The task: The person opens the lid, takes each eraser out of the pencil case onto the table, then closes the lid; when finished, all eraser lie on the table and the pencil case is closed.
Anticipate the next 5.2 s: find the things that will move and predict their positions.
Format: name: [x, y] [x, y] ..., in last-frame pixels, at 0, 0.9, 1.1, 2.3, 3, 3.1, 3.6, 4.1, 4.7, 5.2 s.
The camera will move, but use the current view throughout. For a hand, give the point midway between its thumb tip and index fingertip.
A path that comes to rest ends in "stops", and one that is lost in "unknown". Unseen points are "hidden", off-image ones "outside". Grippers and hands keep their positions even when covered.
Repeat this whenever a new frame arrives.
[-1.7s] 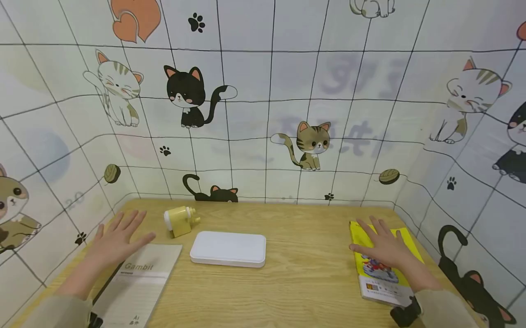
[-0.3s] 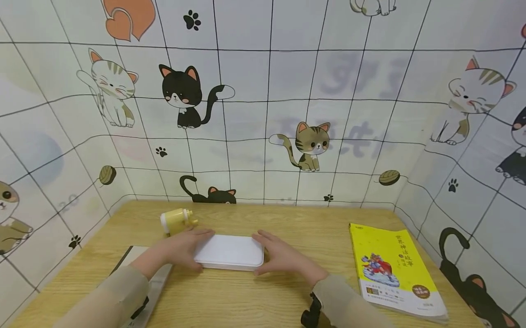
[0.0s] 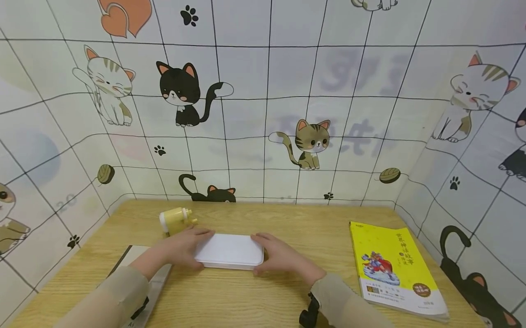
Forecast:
left hand: [212, 249] [212, 250] [212, 250] [196, 214] [204, 237] [204, 240] [205, 244] stops
right hand: [255, 253] [256, 249] [256, 246] [265, 221] [267, 222] [267, 223] [267, 224] [267, 228] [273, 225] [260, 243]

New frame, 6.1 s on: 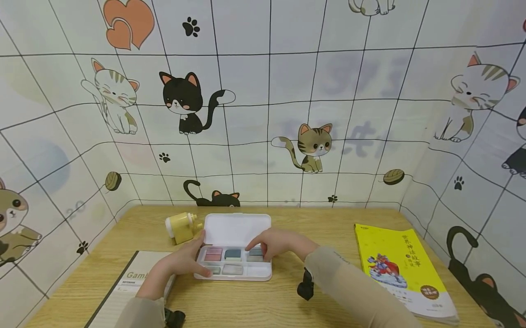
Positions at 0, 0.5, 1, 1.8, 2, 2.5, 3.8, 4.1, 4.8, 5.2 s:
gray eraser: [256, 259] [254, 258] [254, 259] [259, 243] [265, 239] [284, 237] [291, 242] [290, 244] stops
right hand: [260, 256] [259, 257] [258, 258] [263, 244] [268, 240] [286, 239] [293, 244] [292, 247] stops

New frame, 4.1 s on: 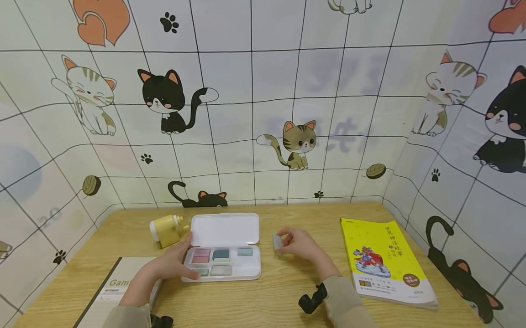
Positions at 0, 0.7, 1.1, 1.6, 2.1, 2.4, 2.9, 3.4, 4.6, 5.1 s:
right hand: [280, 244] [279, 245] [278, 246] [278, 247] [278, 246] [278, 246] [278, 238] [263, 239] [250, 250] [249, 254]

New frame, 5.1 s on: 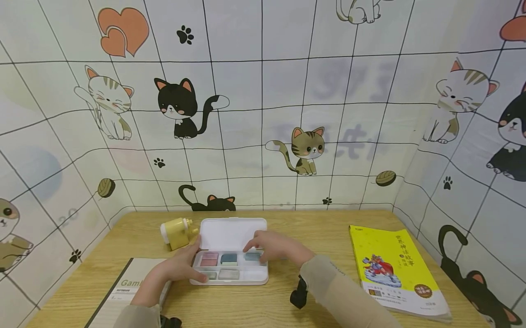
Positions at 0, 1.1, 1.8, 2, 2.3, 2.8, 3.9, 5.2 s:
light blue eraser: [252, 257] [253, 257] [255, 253] [256, 251] [257, 250] [262, 248] [286, 242] [298, 247]
right hand: [256, 258] [257, 259] [257, 255] [258, 253] [260, 253] [264, 251] [287, 244] [300, 250]

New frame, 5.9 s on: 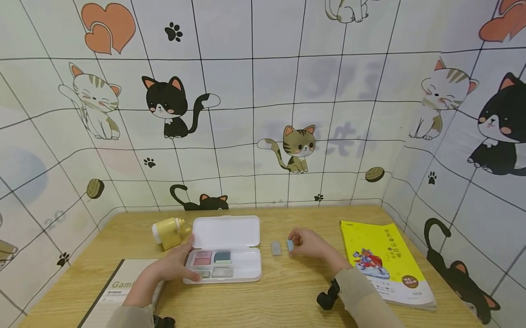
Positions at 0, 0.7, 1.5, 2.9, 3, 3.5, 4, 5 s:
pale green eraser: [222, 262] [222, 262] [222, 262] [223, 262] [223, 262] [225, 261] [234, 251] [274, 238]
right hand: [291, 248] [282, 239] [242, 248] [226, 263] [227, 263] [229, 262] [239, 253] [277, 239]

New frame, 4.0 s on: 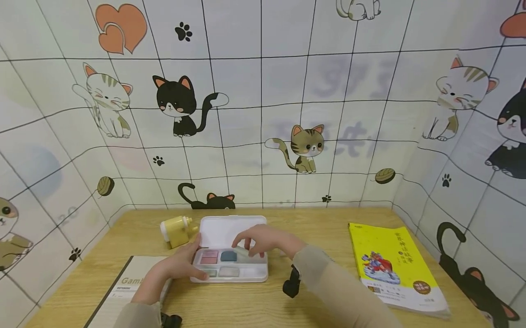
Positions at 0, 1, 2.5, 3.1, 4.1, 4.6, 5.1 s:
pale green eraser: [240, 251] [280, 238] [311, 247] [311, 247] [311, 250] [311, 250] hidden
right hand: [245, 252] [283, 240] [313, 249] [314, 249] [307, 241] [277, 242] [253, 246]

